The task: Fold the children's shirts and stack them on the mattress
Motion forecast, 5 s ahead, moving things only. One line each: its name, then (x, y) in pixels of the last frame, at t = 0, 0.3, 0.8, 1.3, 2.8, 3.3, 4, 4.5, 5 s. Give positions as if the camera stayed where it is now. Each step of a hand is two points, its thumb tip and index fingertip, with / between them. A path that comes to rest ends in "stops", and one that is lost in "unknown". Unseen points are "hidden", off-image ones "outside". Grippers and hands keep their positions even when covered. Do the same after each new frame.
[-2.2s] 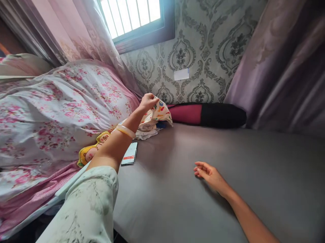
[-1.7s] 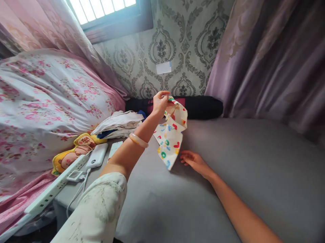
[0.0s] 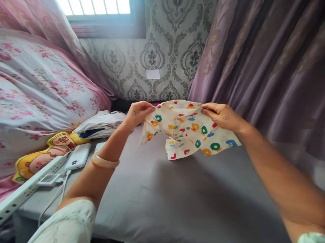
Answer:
white children's shirt with colorful letters: (185, 128) (183, 117) (180, 114) (184, 118) (184, 112) (187, 116) (179, 165) (177, 165) (177, 160)
left hand: (157, 109)/(154, 110) (148, 84)/(148, 85) unknown
right hand: (200, 111)/(197, 112) (211, 91)/(210, 92) (211, 86)/(209, 89) (203, 95)/(206, 99) (214, 82)/(211, 86) (247, 80)/(239, 76) (199, 124)/(198, 125) (192, 131)/(191, 132) (190, 131)/(189, 133)

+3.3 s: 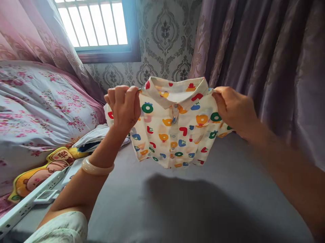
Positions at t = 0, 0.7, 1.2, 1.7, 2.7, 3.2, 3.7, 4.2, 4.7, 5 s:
white children's shirt with colorful letters: (174, 125) (175, 173) (174, 175) (174, 171) (173, 170) (172, 170) (173, 170) (174, 174) stops
left hand: (139, 95)/(138, 91) (155, 132)/(156, 133) (156, 139)/(157, 139) (158, 138)/(159, 138) (149, 141)/(147, 142) (148, 142)/(144, 140) (143, 143)/(142, 142) unknown
right hand: (214, 95)/(211, 92) (190, 132)/(190, 132) (186, 139)/(185, 140) (185, 139)/(185, 141) (197, 146)/(198, 148) (200, 146)/(200, 145) (203, 147)/(205, 147) (182, 138)/(182, 140) stops

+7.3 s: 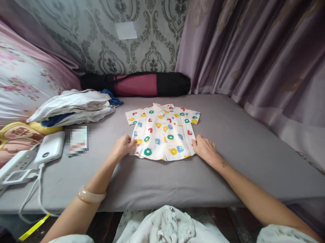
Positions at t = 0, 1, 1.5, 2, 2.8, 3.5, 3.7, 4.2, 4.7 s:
left hand: (136, 140)/(132, 143) (151, 134)/(151, 131) (154, 125)/(152, 121) (149, 125)/(147, 119) (163, 152)/(161, 139) (177, 143)/(175, 136) (181, 126)/(181, 127) (203, 124)/(197, 120) (200, 120)/(199, 118)
right hand: (194, 141)/(197, 142) (178, 137)/(177, 132) (172, 126)/(172, 120) (174, 125)/(174, 119) (168, 150)/(167, 139) (182, 133)/(184, 126) (182, 134)/(184, 126) (184, 135)/(185, 128) (193, 131)/(190, 130)

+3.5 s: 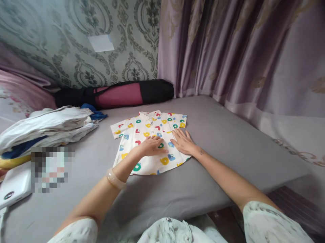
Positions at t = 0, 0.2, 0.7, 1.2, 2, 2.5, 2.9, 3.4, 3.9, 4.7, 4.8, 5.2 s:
left hand: (167, 151)/(165, 143) (169, 133)/(169, 132) (190, 126)/(184, 123) (187, 123)/(186, 120) (169, 113)/(169, 112) (157, 118)/(156, 115) (155, 122)/(152, 117) (152, 124)/(154, 120) (167, 138)/(165, 131) (174, 145)/(165, 133) (170, 142)/(164, 133) (165, 139)/(159, 133)
right hand: (171, 140)/(173, 131) (172, 140)/(173, 131) (173, 141)/(174, 133) (181, 135)/(179, 134) (180, 137)/(179, 136) (169, 146)/(169, 139) (170, 144)/(168, 136) (166, 150)/(168, 139) (163, 124)/(161, 121) (150, 121)/(151, 116) (150, 120)/(151, 116) (147, 121)/(147, 117)

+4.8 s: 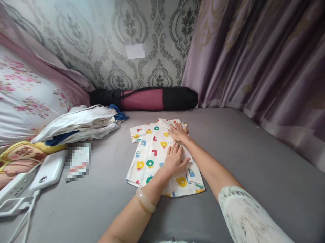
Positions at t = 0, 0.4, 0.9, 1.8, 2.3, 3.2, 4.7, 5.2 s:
left hand: (189, 159)/(183, 147) (183, 154)/(177, 146) (179, 152)/(172, 144) (179, 153)/(172, 144) (180, 153)/(172, 144) (176, 151)/(171, 144) (140, 155)/(137, 155) (138, 157)/(136, 159)
right hand: (169, 129)/(170, 124) (166, 129)/(166, 124) (156, 128)/(157, 122) (158, 125)/(159, 121) (165, 125)/(168, 121) (171, 132)/(171, 126) (176, 154)/(175, 150) (143, 136)/(142, 139)

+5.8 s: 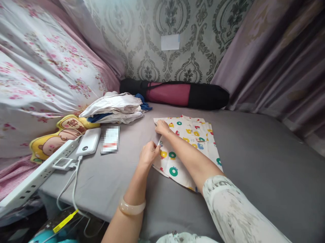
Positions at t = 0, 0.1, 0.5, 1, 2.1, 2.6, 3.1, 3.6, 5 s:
white children's shirt with colorful letters: (186, 151) (186, 151) (188, 154) (196, 155) stops
left hand: (159, 146)/(157, 150) (159, 147)/(157, 150) (163, 148)/(162, 149) (174, 151)/(174, 151) (182, 157)/(183, 149) (189, 163)/(183, 149) (187, 157)/(183, 147) (188, 161)/(184, 149) (188, 160)/(182, 149)

